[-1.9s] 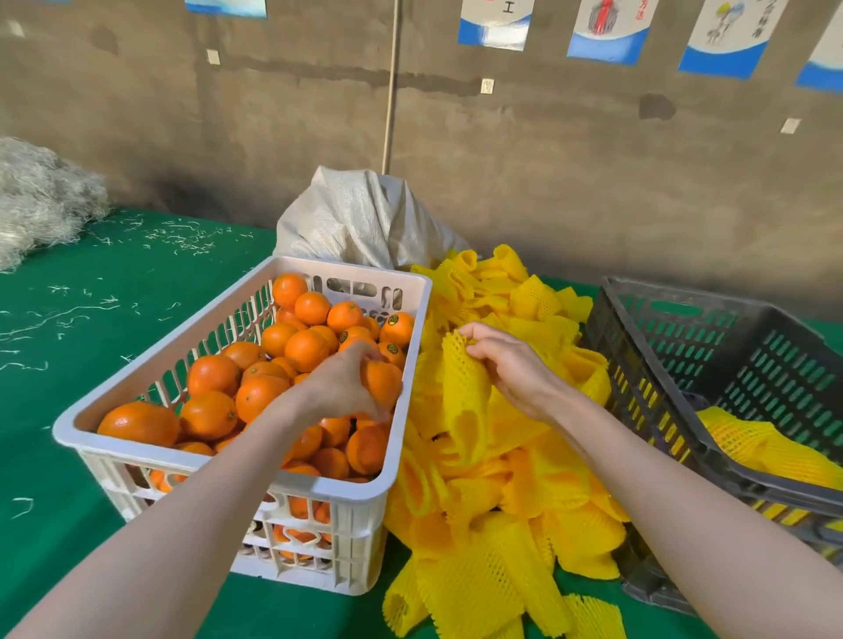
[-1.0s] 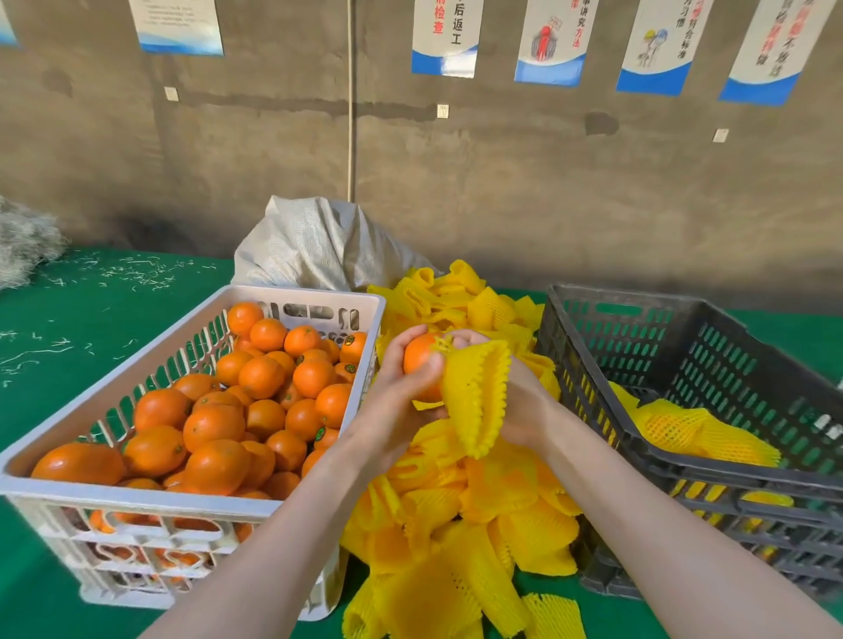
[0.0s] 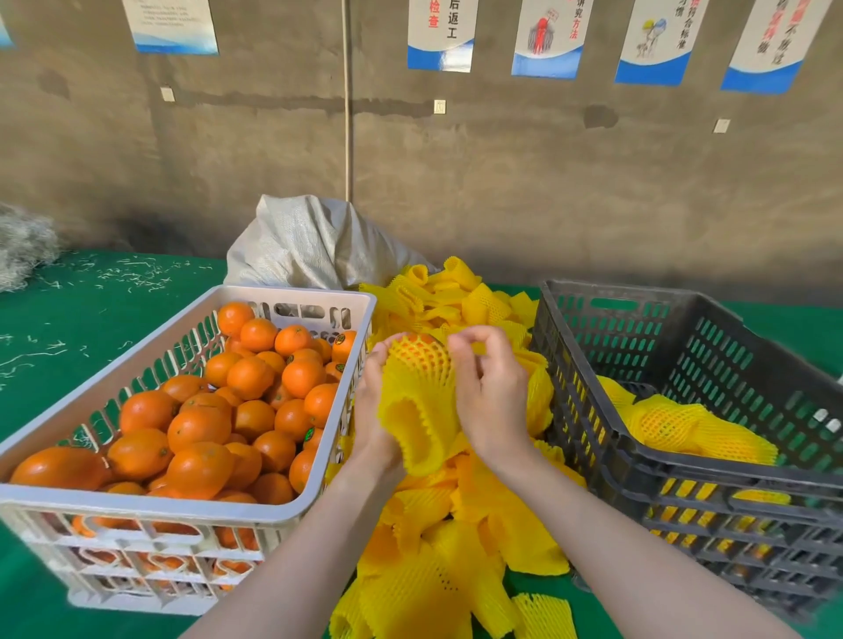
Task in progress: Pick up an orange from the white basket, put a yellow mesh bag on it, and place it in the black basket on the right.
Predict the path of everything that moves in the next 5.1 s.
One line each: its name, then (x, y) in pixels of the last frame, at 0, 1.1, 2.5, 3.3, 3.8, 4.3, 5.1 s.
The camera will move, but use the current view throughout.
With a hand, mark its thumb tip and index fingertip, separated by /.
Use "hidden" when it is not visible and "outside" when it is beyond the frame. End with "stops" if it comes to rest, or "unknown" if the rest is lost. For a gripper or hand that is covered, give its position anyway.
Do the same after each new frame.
orange: (419, 365) (449, 388) (468, 407) (545, 375) (657, 352) (625, 389) (628, 388)
yellow foam mesh sleeve: (419, 399) (457, 396) (472, 406) (549, 383) (655, 352) (625, 388) (627, 388)
left hand: (399, 352)/(404, 334) (410, 340)/(409, 386) (495, 397)/(475, 362) (483, 327)/(520, 344) (658, 372)/(661, 372) (638, 388)/(643, 385) (432, 367)/(437, 360)
right hand: (455, 331)/(453, 337) (467, 345)/(429, 359) (495, 345)/(509, 379) (507, 389)/(541, 330) (625, 371)/(641, 331) (639, 407)/(612, 368) (434, 380)/(462, 380)

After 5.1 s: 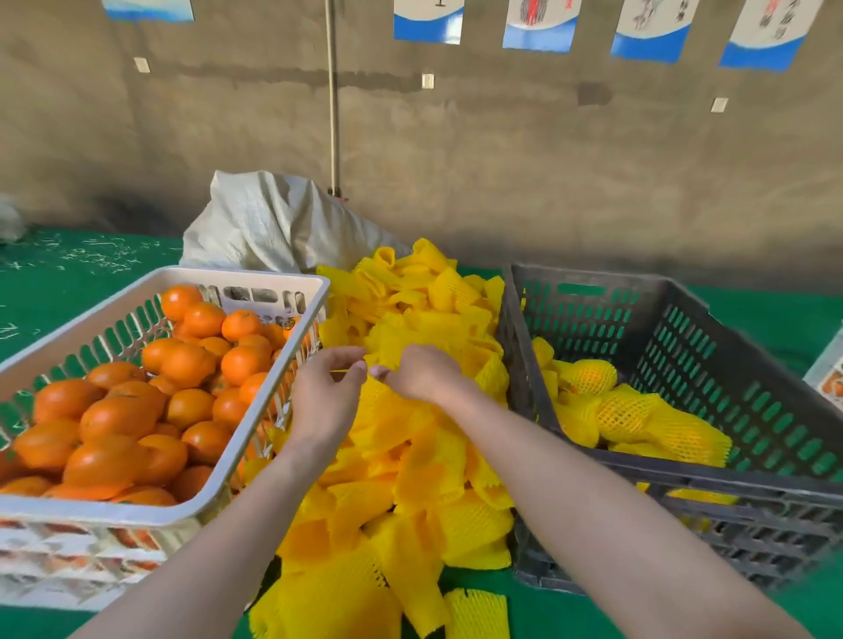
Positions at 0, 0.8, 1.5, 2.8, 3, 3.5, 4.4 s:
orange: (103, 464) (103, 464) (162, 460) (345, 386) (349, 383) (385, 400) (389, 405)
yellow foam mesh sleeve: hidden (292, 391) (133, 413) (324, 412) (332, 408) (356, 413) (375, 416)
left hand: (359, 356)/(365, 349) (308, 383)/(299, 366) (163, 456)/(140, 426) (283, 349)/(332, 339) (334, 365)/(357, 339) (337, 346)/(374, 351) (342, 342)/(349, 396)
right hand: (371, 369)/(406, 369) (339, 385)/(348, 353) (196, 343)/(203, 347) (328, 353)/(339, 358) (371, 353)/(362, 353) (407, 338)/(390, 353) (414, 351)/(378, 362)

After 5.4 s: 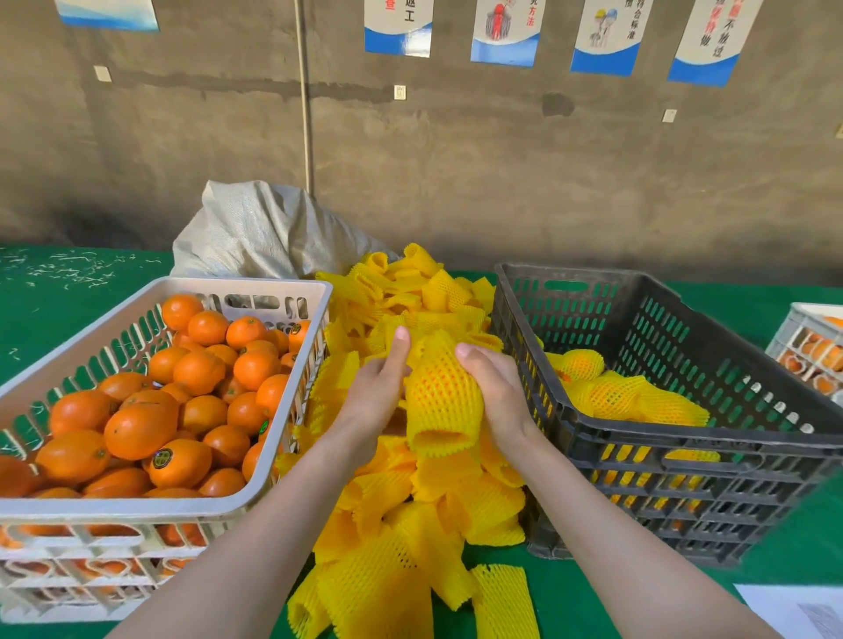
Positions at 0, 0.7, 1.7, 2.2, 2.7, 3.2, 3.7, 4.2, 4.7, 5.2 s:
orange: (443, 391) (480, 332) (570, 362) stops
yellow foam mesh sleeve: (443, 398) (477, 336) (566, 363) (573, 365) stops
orange: (259, 461) (259, 461) (259, 461) (259, 461) (259, 461) (259, 461) (257, 465) (258, 462) (298, 335) (361, 356)
yellow foam mesh sleeve: hidden hidden hidden hidden (408, 346) (367, 378) (308, 387) (297, 392) (338, 415) (388, 447)
left hand: (409, 330)/(423, 369) (438, 310)/(464, 312) (570, 372)/(574, 364) (428, 354)/(439, 347) (361, 364)/(345, 352) (362, 374)/(356, 377) (259, 467)/(269, 439) (284, 449)/(282, 420) (301, 338)/(325, 315) (373, 351)/(368, 353)
right hand: (452, 342)/(445, 377) (443, 350)/(471, 308) (557, 378)/(551, 329) (448, 365)/(431, 352) (415, 349)/(417, 316) (352, 369)/(357, 333) (301, 348)/(306, 337) (285, 348)/(287, 335) (314, 351)/(310, 353) (366, 379)/(359, 386)

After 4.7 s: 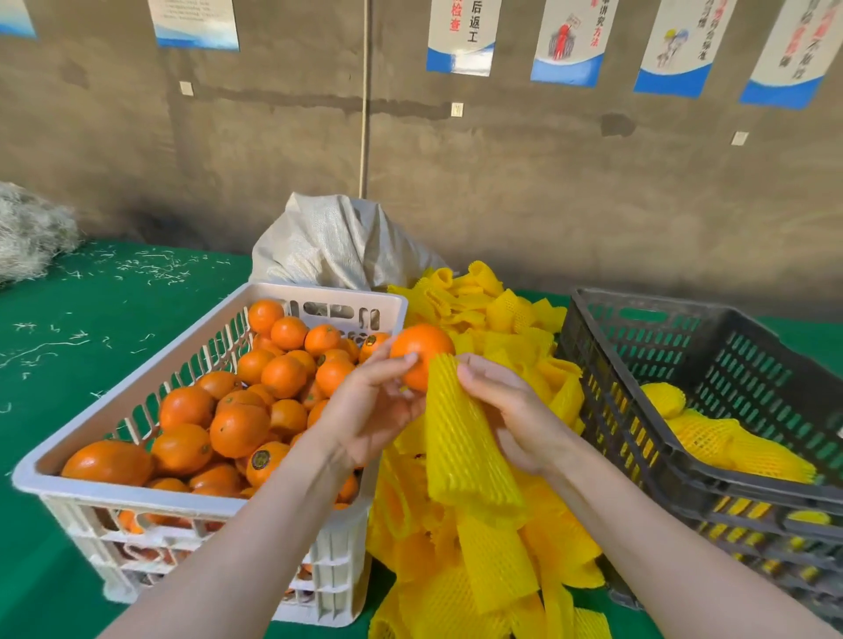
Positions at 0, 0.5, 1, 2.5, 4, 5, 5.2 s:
orange: (421, 356) (476, 381) (495, 383) (517, 415) (531, 408) (707, 357) (721, 385)
yellow foam mesh sleeve: (465, 441) (502, 477) (534, 461) (530, 414) (531, 412) (697, 356) (717, 385)
left hand: (422, 359)/(433, 335) (490, 377)/(467, 375) (498, 372)/(472, 349) (461, 360)/(483, 381) (545, 420)/(530, 372) (699, 400)/(689, 379) (681, 425)/(678, 409)
right hand: (446, 375)/(434, 375) (482, 405)/(480, 412) (527, 391)/(525, 405) (560, 361)/(523, 373) (545, 390)/(538, 362) (671, 352)/(679, 333) (706, 393)/(690, 371)

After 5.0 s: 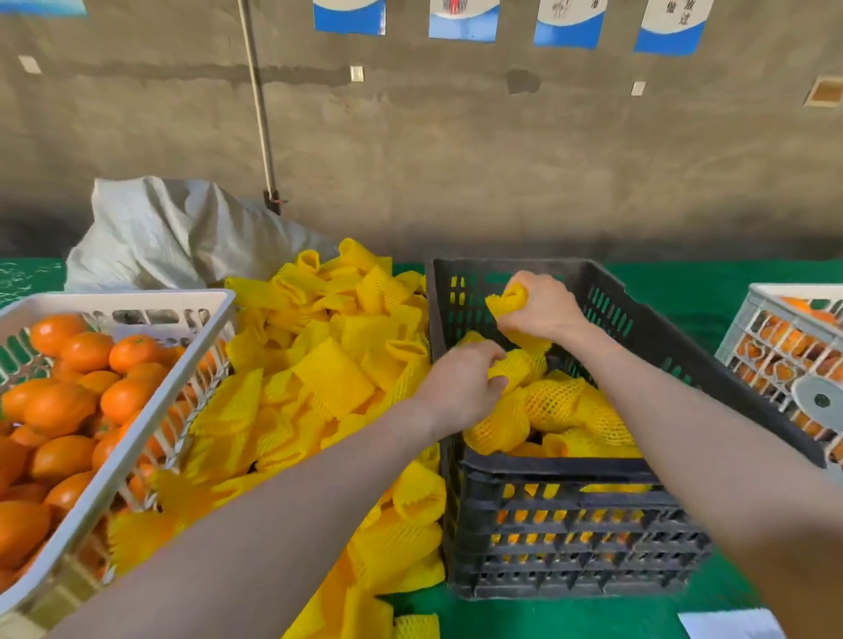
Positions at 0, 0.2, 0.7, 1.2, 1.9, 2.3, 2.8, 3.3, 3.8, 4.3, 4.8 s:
orange: (531, 320) (565, 345) (580, 361) (594, 378) stops
yellow foam mesh sleeve: (523, 320) (563, 345) (580, 360) (596, 376) stops
orange: hidden hidden hidden hidden hidden hidden (5, 539) (51, 403) (122, 392) (182, 415) (226, 422)
yellow foam mesh sleeve: hidden hidden hidden hidden (204, 436) (119, 448) (5, 484) (81, 462) (134, 503) (264, 460) (269, 457)
left hand: (505, 373)/(501, 350) (498, 400)/(502, 381) (491, 365)/(493, 344) (290, 418)/(300, 396) (197, 416)/(208, 409) (92, 421)/(105, 429) (25, 549)/(30, 517) (64, 414)/(84, 355) (130, 404)/(102, 342) (178, 413)/(219, 378) (170, 404)/(246, 370)
right hand: (497, 320)/(507, 297) (552, 355)/(541, 333) (514, 323)/(518, 283) (310, 438)/(312, 414) (202, 484)/(189, 437) (87, 372)/(134, 377) outside/(6, 418) (44, 378)/(43, 394) (76, 401)/(118, 414) unknown

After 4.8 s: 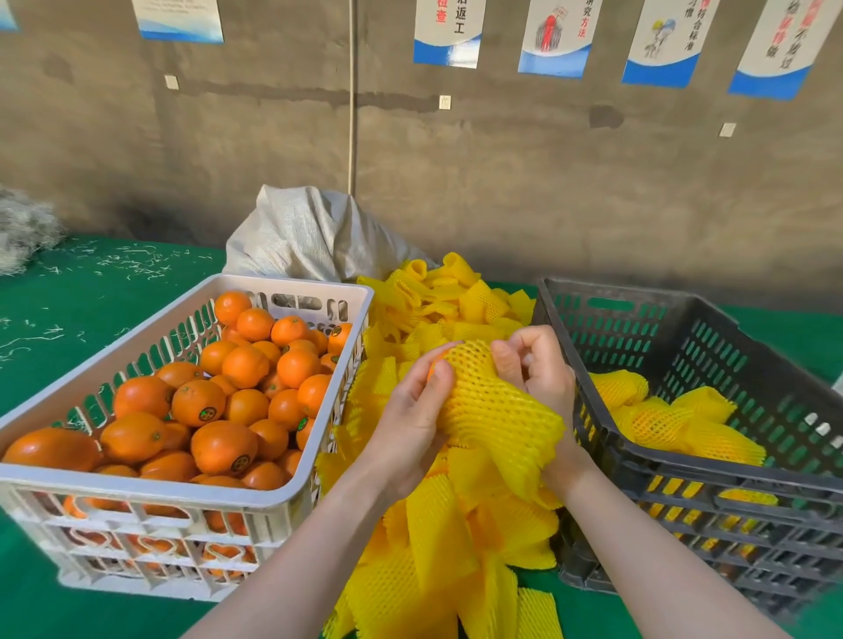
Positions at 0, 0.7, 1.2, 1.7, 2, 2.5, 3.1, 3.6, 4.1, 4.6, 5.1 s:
orange: (464, 382) (469, 393) (467, 398) (471, 399) (466, 403) (480, 396) (644, 356) (690, 380) (668, 385) (675, 388) (675, 388)
yellow foam mesh sleeve: (498, 412) (476, 396) (478, 398) (475, 398) (466, 397) (480, 388) (644, 349) (679, 378) (661, 385) (677, 388) (677, 388)
left hand: (448, 359)/(467, 346) (449, 350)/(477, 354) (430, 335)/(458, 351) (428, 342)/(437, 391) (438, 343)/(439, 373) (479, 355)/(463, 341) (587, 365)/(597, 366) (661, 410)/(648, 394) (659, 393)/(649, 395) (468, 354)/(476, 356) (418, 413)/(419, 412)
right hand: (486, 334)/(498, 358) (498, 319)/(503, 344) (502, 352)/(450, 366) (489, 358)/(462, 354) (480, 354)/(466, 381) (475, 380)/(472, 350) (613, 336)/(640, 319) (666, 390)/(665, 350) (635, 367)/(634, 337) (484, 423)/(477, 393) (470, 459)/(482, 457)

